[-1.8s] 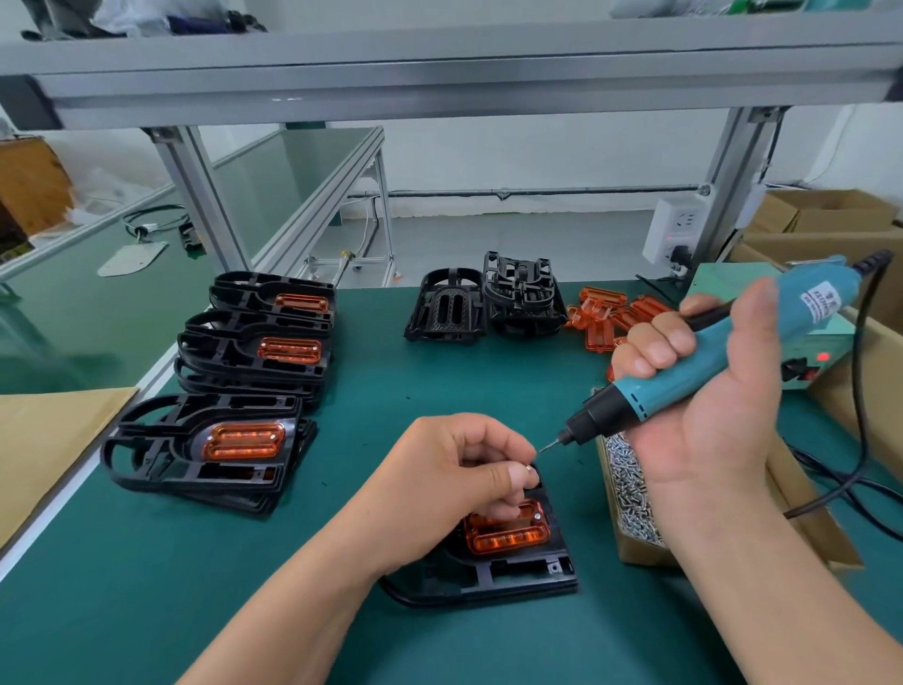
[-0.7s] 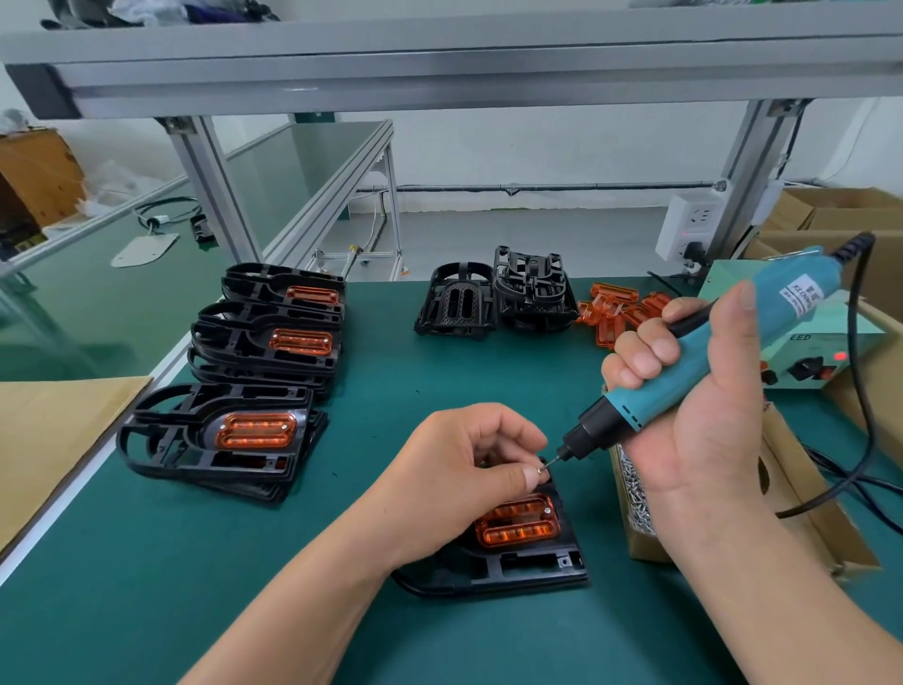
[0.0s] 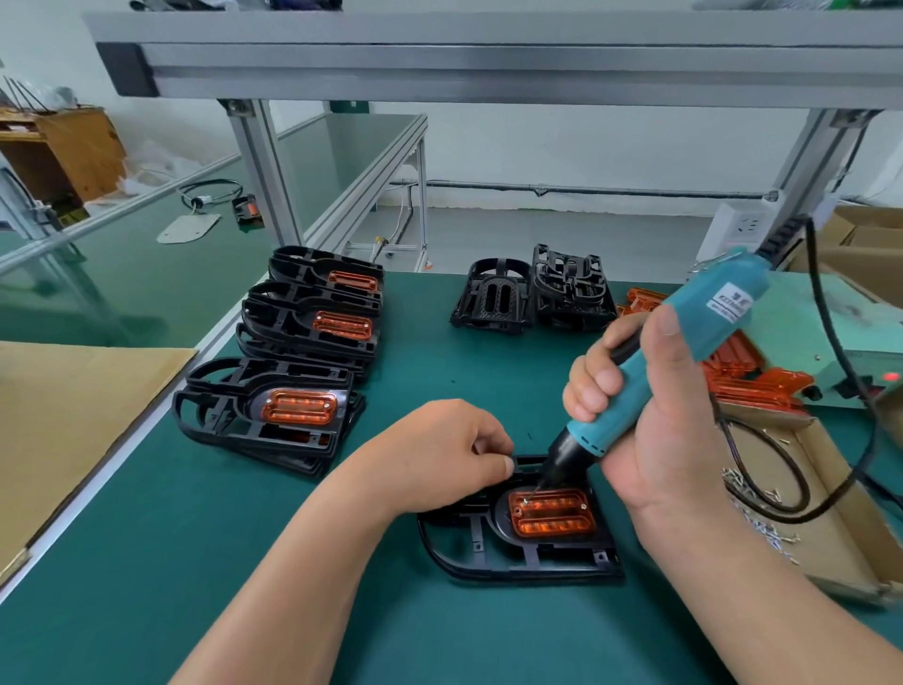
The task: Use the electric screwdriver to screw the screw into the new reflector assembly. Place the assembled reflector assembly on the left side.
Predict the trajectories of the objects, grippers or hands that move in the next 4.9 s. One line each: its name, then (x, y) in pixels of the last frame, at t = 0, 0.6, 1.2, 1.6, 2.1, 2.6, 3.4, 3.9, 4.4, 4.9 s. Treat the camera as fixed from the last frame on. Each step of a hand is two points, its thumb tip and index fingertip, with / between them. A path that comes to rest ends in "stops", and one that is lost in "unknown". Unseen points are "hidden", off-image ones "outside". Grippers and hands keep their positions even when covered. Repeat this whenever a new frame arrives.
teal electric screwdriver: (656, 364) (591, 346) (513, 349) (527, 352) (730, 328) (765, 367) (758, 368) (765, 366) (762, 375) (754, 380)
black base with orange reflector: (522, 528) (520, 529) (520, 530) (522, 530) (522, 524) (533, 520) (255, 397) stops
left hand: (512, 460)/(511, 460) (512, 464)/(509, 472) (490, 458)/(478, 465) (493, 459)/(484, 471) (514, 461)/(514, 446) (553, 585)/(545, 463) (246, 437)/(315, 357) (235, 431)/(306, 358) (478, 363)/(483, 380) (561, 296)/(561, 262)
right hand: (655, 311)/(607, 345) (549, 325)/(528, 355) (451, 359)/(492, 402) (470, 360)/(480, 391) (746, 256)/(689, 295) (809, 298)/(749, 328) (820, 315)/(761, 336) (814, 310)/(767, 331) (807, 301)/(745, 334) (795, 312)/(743, 342)

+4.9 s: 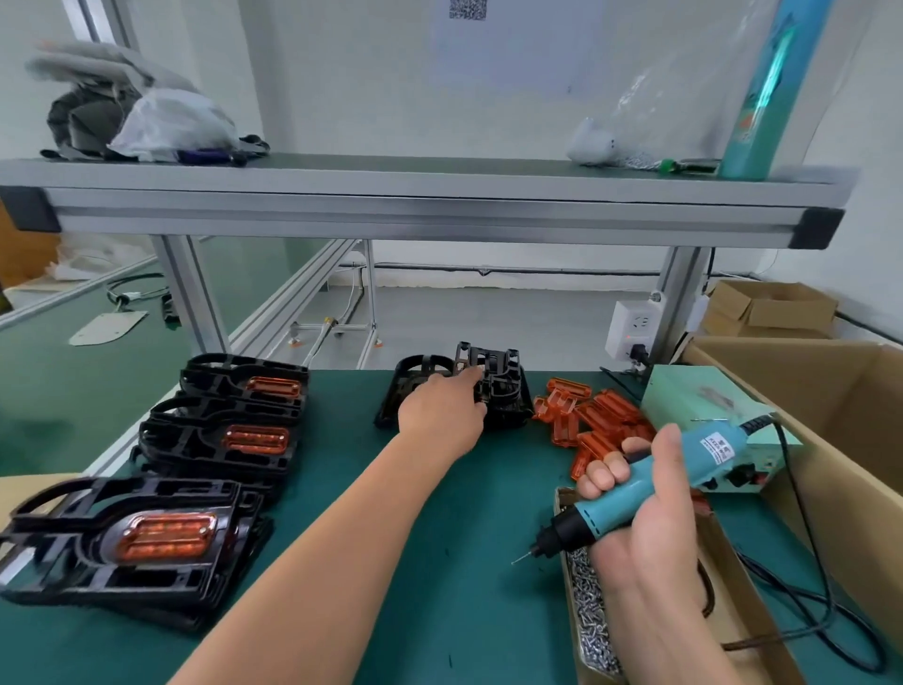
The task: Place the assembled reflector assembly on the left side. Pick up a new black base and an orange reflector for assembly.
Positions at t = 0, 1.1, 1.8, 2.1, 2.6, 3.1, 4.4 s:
teal electric screwdriver: (642, 487) (726, 483) (711, 481) (704, 480) (687, 481) (682, 483) (673, 484)
black plastic base: (491, 374) (449, 611) (459, 666) (441, 658) stops
left hand: (478, 398)/(477, 363) (366, 549)/(387, 552) (375, 596)/(385, 600) (450, 544)/(446, 524) outside/(599, 679) (633, 636)/(605, 609) (619, 651)/(621, 641)
right hand: (666, 422)/(629, 450) (776, 425)/(727, 444) (749, 422)/(703, 439) (738, 422)/(695, 439) (723, 421)/(680, 440) (716, 420)/(675, 441) (705, 420)/(664, 443)

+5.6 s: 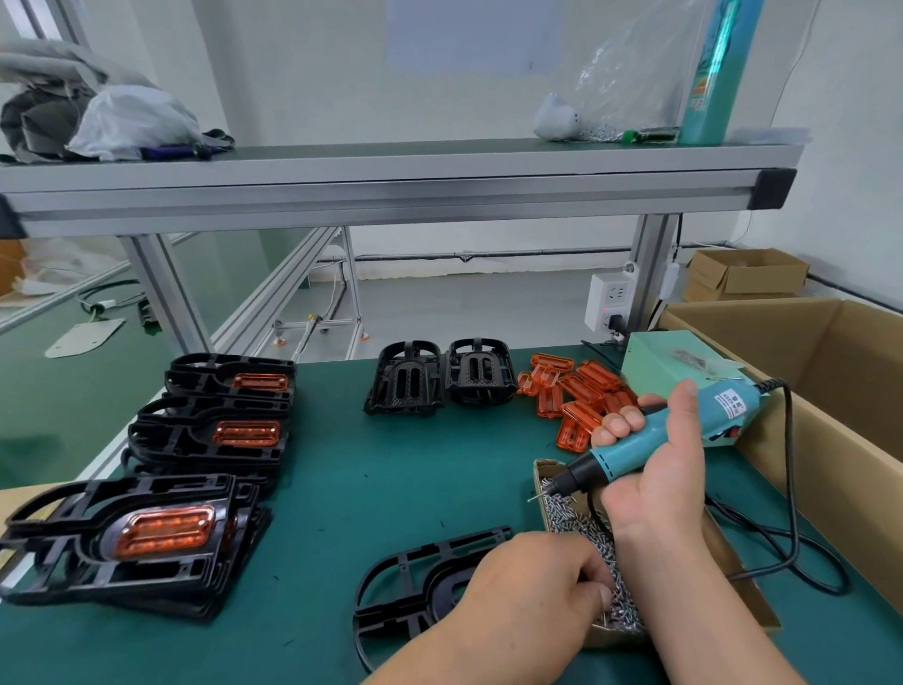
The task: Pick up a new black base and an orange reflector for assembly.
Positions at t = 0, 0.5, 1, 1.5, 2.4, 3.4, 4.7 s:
teal electric screwdriver: (652, 438) (658, 437) (667, 438) (666, 437) (675, 441) (668, 444) (654, 439)
orange reflector: hidden hidden hidden hidden hidden (542, 378) (474, 542)
small silver screw: hidden hidden (562, 526) (548, 504) hidden hidden hidden
left hand: (605, 583)/(612, 578) (597, 556)/(603, 558) (566, 522)/(576, 509) (549, 508)/(554, 505) (496, 441)/(513, 439) (555, 396)/(552, 405) (450, 518)/(443, 532)
right hand: (680, 378)/(644, 403) (687, 378)/(650, 402) (695, 382)/(656, 406) (691, 380)/(653, 403) (696, 382)/(665, 407) (690, 391)/(661, 408) (670, 382)/(644, 406)

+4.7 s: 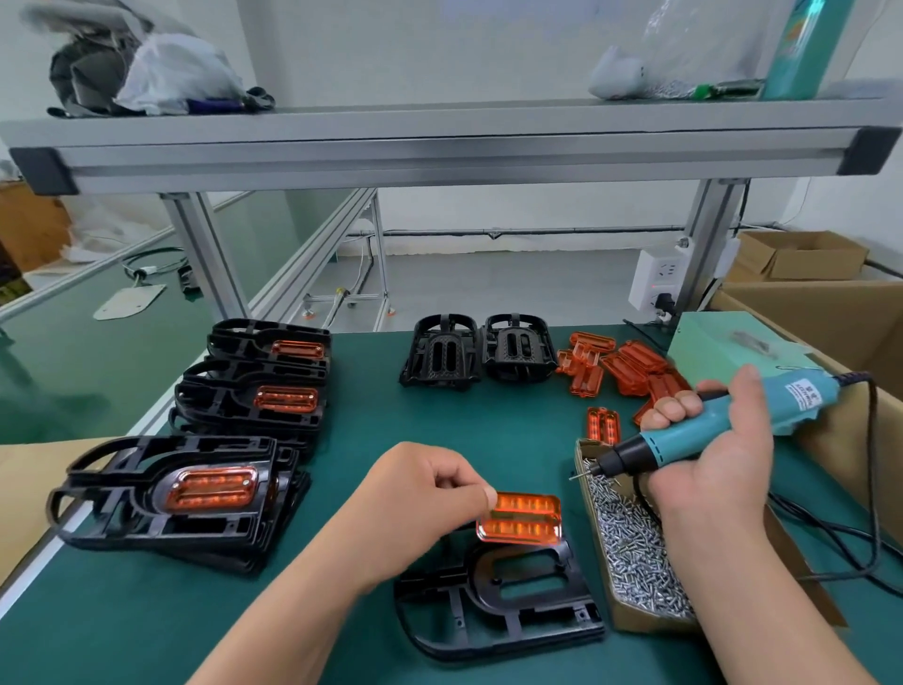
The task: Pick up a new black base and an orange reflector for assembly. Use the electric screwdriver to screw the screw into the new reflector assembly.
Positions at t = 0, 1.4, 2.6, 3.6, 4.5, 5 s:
teal electric screwdriver: (713, 424) (710, 427) (713, 421) (687, 423) (673, 424) (673, 422)
orange reflector: (519, 518) (531, 574) stops
small silver screw: hidden hidden (489, 473) (525, 512) stops
left hand: (495, 493)/(487, 507) (489, 495)/(486, 495) (498, 454)/(503, 477) (516, 515)/(530, 509) stops
right hand: (736, 364)/(704, 388) (735, 363)/(701, 388) (735, 361)/(698, 386) (721, 360)/(667, 380) (706, 360)/(652, 384) (704, 359)/(651, 384)

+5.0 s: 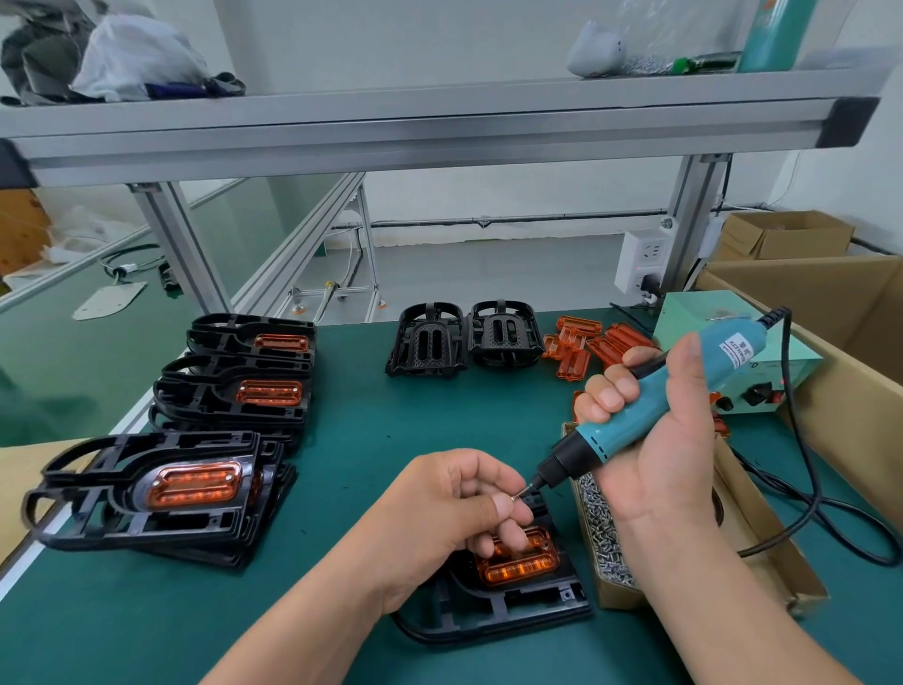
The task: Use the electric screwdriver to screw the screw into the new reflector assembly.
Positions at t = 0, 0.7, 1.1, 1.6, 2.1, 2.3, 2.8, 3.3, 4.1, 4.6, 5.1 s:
teal electric screwdriver: (653, 401) (648, 405) (658, 402) (642, 391) (630, 390) (625, 391) (602, 397) (590, 395) (581, 393) (580, 403) (592, 413)
small silver screw: (516, 497) (521, 495) (526, 498) (550, 528) (551, 540) (551, 541) stops
left hand: (503, 504)/(513, 491) (504, 502)/(522, 489) (474, 464)/(492, 464) (512, 512)/(485, 464) (517, 527)/(474, 492) (517, 526)/(475, 493) (516, 529)/(467, 506) stops
right hand: (682, 336)/(631, 364) (680, 339)/(629, 365) (689, 337)/(639, 362) (647, 328)/(611, 363) (622, 338)/(589, 370) (615, 341)/(583, 372) (561, 387)/(533, 397) (542, 395)/(528, 412) (525, 393)/(533, 422) (526, 417)/(516, 424) (536, 419)/(523, 425)

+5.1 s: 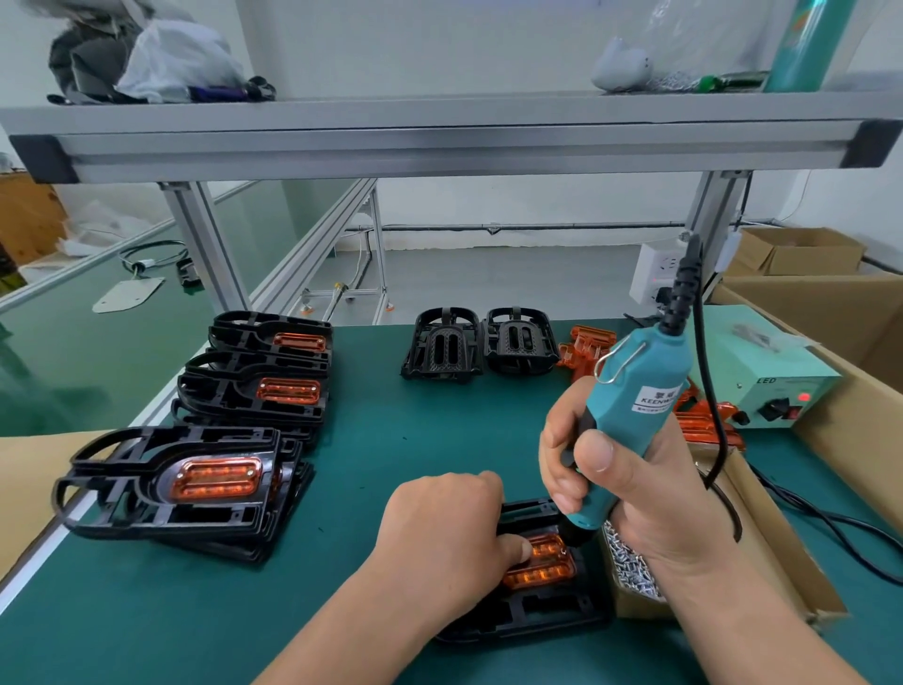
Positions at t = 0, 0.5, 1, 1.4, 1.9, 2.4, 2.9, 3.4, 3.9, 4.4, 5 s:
teal electric screwdriver: (622, 421) (656, 369) (638, 413) (636, 413) (632, 414) (648, 414) (678, 403) (672, 404) (669, 400) (665, 400) (652, 405)
small silver screw: hidden hidden hidden hidden hidden (509, 478) (523, 488) stops
left hand: (533, 531)/(486, 507) (531, 534)/(486, 511) (469, 447)/(488, 445) (473, 461)/(494, 454) (501, 458)/(504, 473) (499, 483)/(509, 475) (508, 492)/(521, 484) (511, 495)/(525, 488) (510, 497)/(523, 490) (511, 492)/(516, 476) (509, 494)/(517, 480)
right hand: (568, 425)/(550, 431) (637, 334)/(595, 362) (650, 352)/(613, 383) (647, 348)/(607, 383) (644, 355)/(605, 384) (700, 351)/(628, 371) (756, 350)/(665, 362) (742, 354)/(657, 366) (744, 356)/(650, 361) (730, 350)/(650, 362) (668, 349)/(638, 367)

